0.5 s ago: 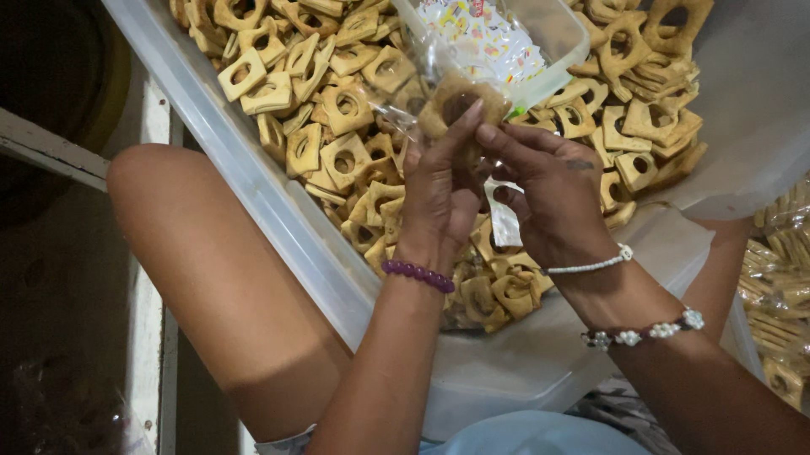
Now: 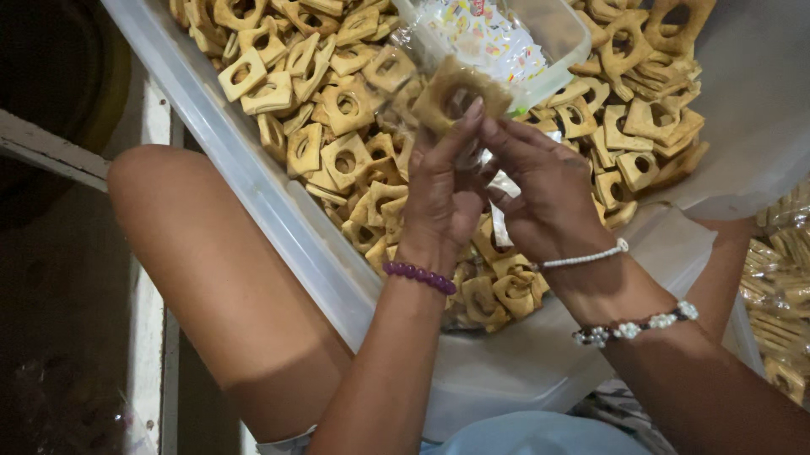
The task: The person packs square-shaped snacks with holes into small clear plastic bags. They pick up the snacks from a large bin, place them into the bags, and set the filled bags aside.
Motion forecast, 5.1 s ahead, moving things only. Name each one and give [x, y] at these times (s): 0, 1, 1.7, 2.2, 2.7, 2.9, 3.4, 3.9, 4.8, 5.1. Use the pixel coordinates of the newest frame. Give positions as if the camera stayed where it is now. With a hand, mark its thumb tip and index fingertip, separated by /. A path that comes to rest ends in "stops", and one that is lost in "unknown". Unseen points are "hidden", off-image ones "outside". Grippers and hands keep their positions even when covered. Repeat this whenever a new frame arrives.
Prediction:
clear plastic bag of square snacks: [458, 101] [465, 127] [470, 122] [469, 134] [476, 131] [478, 134] [476, 135] [471, 132] [465, 133] [464, 137]
left hand: [474, 115]/[463, 90] [428, 104]/[461, 103] [434, 106]/[457, 86] [452, 106]/[459, 94] [461, 112]/[471, 108] [463, 112]/[472, 108] [457, 108]/[472, 100] [450, 107]/[466, 108] [445, 107]/[457, 106] [445, 111]/[455, 111]
right hand: [498, 126]/[489, 118] [481, 164]/[502, 130] [505, 151]/[514, 113] [507, 159]/[495, 135] [513, 149]/[508, 139] [509, 158]/[495, 130] [507, 154]/[510, 133] [500, 151]/[511, 129] [499, 150]/[513, 144] [494, 157]/[507, 150]

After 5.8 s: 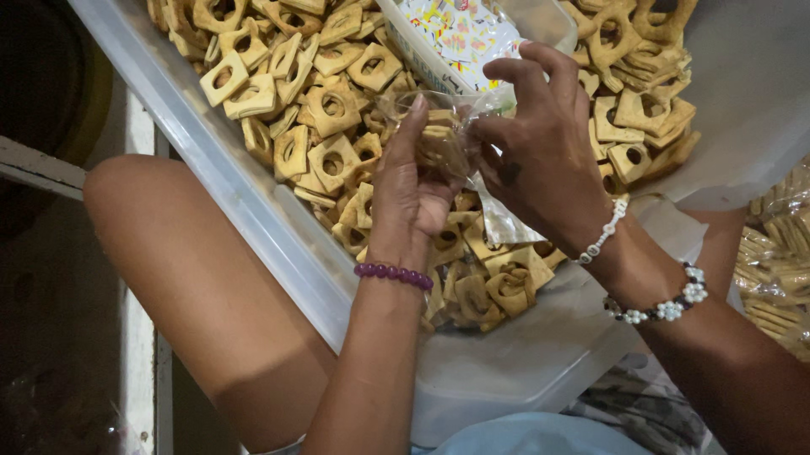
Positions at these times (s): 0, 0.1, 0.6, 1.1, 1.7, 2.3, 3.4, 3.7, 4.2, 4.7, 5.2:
clear plastic bag of square snacks: [440, 135] [440, 135] [434, 122] [429, 122] [432, 132] [421, 126] [417, 124] [400, 154] [430, 156] [423, 141] [432, 141]
left hand: [416, 106]/[432, 107] [416, 104]/[430, 105] [415, 110]/[426, 104] [398, 104]/[424, 109] [399, 108]/[418, 108] [379, 114]/[424, 106] [380, 121]/[422, 120] [397, 137]/[429, 145] [403, 154]/[425, 148] [389, 125]/[413, 124] [390, 120]/[418, 118]
right hand: [475, 149]/[477, 140] [474, 149]/[478, 141] [479, 128]/[486, 116] [460, 121]/[484, 129] [453, 121]/[453, 111] [448, 166]/[444, 153] [394, 167]/[422, 172] [393, 196]/[423, 175] [286, 105]/[288, 97] unknown

